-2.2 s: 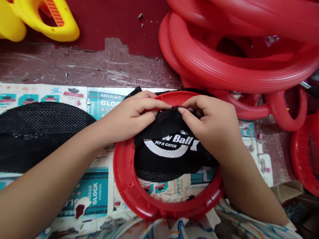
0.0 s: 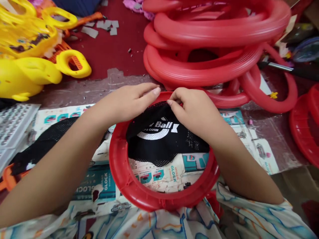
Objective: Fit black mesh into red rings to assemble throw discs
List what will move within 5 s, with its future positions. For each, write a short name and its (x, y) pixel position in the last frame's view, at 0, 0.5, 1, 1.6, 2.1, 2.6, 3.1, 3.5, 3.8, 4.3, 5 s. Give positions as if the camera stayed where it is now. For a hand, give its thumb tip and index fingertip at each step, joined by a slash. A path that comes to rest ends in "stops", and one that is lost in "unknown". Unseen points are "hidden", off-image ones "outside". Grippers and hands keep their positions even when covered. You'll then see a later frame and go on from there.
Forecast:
red plastic ring: (164, 151) (151, 172) (134, 216) (132, 195) (138, 188) (136, 193) (141, 191) (139, 189) (138, 189) (137, 187) (138, 190)
black mesh with white Throw Ball logo: (159, 133) (149, 156) (113, 193) (107, 180) (112, 175) (114, 179) (121, 177) stops
right hand: (170, 102)/(169, 104) (189, 114)/(179, 115) (127, 158)/(123, 152) (108, 144)/(118, 146) (111, 141)/(123, 141) (130, 139)/(129, 140) (144, 133)/(142, 136) (148, 131)/(148, 130) (144, 127)/(148, 130) (142, 129)/(147, 130) (146, 132)/(146, 130)

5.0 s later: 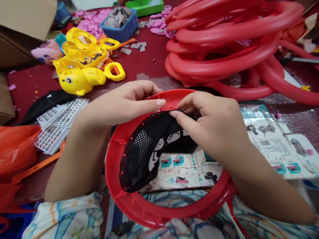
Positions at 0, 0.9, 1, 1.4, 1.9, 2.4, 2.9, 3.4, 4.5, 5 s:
black mesh with white Throw Ball logo: (155, 145) (156, 143) (156, 143) (155, 143) (155, 146) (153, 143) (148, 147) (152, 147) (150, 147) (155, 147)
left hand: (166, 102)/(168, 105) (170, 106)/(163, 112) (169, 105)/(162, 112) (168, 105)/(161, 111) (163, 107)/(160, 110) (154, 105)/(162, 81) (162, 102)/(163, 95) (167, 105)/(158, 111) (151, 107)/(161, 94) (169, 107)/(168, 102)
right hand: (176, 108)/(176, 108) (183, 101)/(181, 108) (184, 100)/(181, 107) (184, 99)/(183, 105) (178, 106)/(180, 107) (181, 115)/(184, 124) (179, 103)/(176, 112) (181, 101)/(179, 108) (175, 121)/(181, 129) (181, 107)/(178, 114)

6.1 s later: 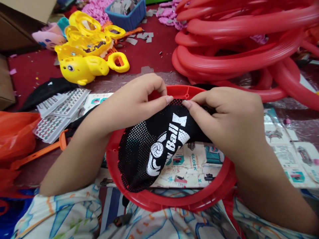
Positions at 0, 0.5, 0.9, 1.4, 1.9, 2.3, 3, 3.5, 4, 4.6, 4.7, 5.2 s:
red plastic ring: (170, 149) (171, 149) (171, 150) (174, 150) (177, 149) (174, 152) (173, 154) (172, 152) (169, 152) (170, 152) (170, 153) (173, 147)
left hand: (171, 98)/(163, 101) (169, 98)/(163, 101) (167, 101)/(179, 104) (180, 105)/(172, 110) (176, 100)/(180, 95) (174, 99)/(173, 93) (176, 106)/(171, 107) (174, 103)/(168, 107) (173, 101)/(166, 106) (168, 104)/(166, 107) (167, 103)/(165, 106) (165, 94)/(160, 98)
right hand: (188, 99)/(187, 104) (191, 96)/(190, 105) (191, 99)/(191, 106) (189, 103)/(189, 111) (193, 111)/(205, 126) (195, 114)/(192, 121) (189, 110)/(189, 122) (191, 109)/(182, 112) (193, 105)/(181, 102) (187, 110)/(180, 112) (188, 111)/(177, 107) (192, 115)/(190, 120)

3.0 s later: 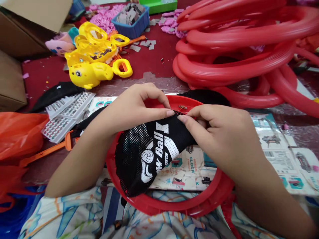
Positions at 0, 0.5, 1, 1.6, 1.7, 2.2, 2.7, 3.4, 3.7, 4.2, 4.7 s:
red plastic ring: (170, 156) (168, 154) (166, 154) (167, 154) (167, 154) (170, 149) (167, 153) (158, 152) (156, 150) stops
black mesh with white Throw Ball logo: (152, 149) (152, 147) (151, 146) (153, 148) (152, 148) (152, 143) (150, 149) (144, 152) (143, 151) stops
left hand: (174, 110)/(169, 111) (172, 107)/(166, 111) (171, 106)/(164, 111) (166, 109)/(164, 111) (166, 108)/(163, 110) (164, 99)/(159, 102) (154, 105)/(163, 102) (155, 113)/(160, 104) (158, 109)/(156, 108) (154, 102)/(153, 105) (152, 101)/(152, 105)
right hand: (185, 114)/(186, 125) (187, 114)/(179, 116) (189, 110)/(179, 106) (184, 114)/(178, 116) (185, 115)/(175, 111) (189, 119)/(187, 124) (181, 120)/(181, 127) (172, 121)/(173, 122) (176, 112)/(174, 111) (174, 114)/(165, 109) (173, 113)/(165, 107)

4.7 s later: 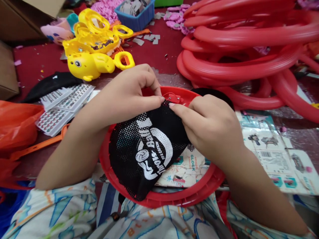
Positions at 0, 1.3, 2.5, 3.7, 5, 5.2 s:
red plastic ring: (162, 147) (168, 150) (164, 144) (169, 146) (171, 147) (169, 139)
black mesh with white Throw Ball logo: (149, 146) (153, 149) (152, 148) (156, 147) (160, 147) (158, 139)
left hand: (159, 98)/(159, 101) (163, 92)/(167, 93) (169, 97)/(161, 102) (162, 100)/(156, 104) (165, 96)/(157, 100) (159, 93)/(149, 94)
right hand: (181, 110)/(171, 104) (188, 116)/(178, 110) (185, 110)/(175, 104) (197, 106)/(188, 106) (197, 104)/(195, 110) (195, 117)/(195, 125)

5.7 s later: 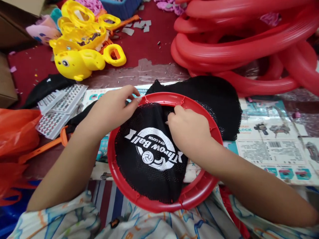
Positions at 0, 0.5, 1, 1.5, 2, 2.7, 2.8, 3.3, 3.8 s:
red plastic ring: (164, 152) (165, 151) (163, 148) (163, 149) (163, 150) (160, 153) (159, 154) (159, 154) (157, 151)
left hand: (142, 100)/(141, 100) (160, 101)/(160, 101) (159, 99)/(158, 102) (157, 99)/(157, 101) (158, 98)/(159, 98) (163, 106)/(171, 105) (163, 106)/(172, 104) (162, 105)/(170, 103) (161, 102)/(166, 90)
right hand: (172, 120)/(174, 124) (180, 109)/(168, 104) (177, 106)/(173, 108) (177, 106)/(173, 107) (180, 105)/(173, 104) (182, 102)/(173, 103) (182, 101)/(173, 103) (182, 102)/(173, 102) (184, 116)/(191, 125)

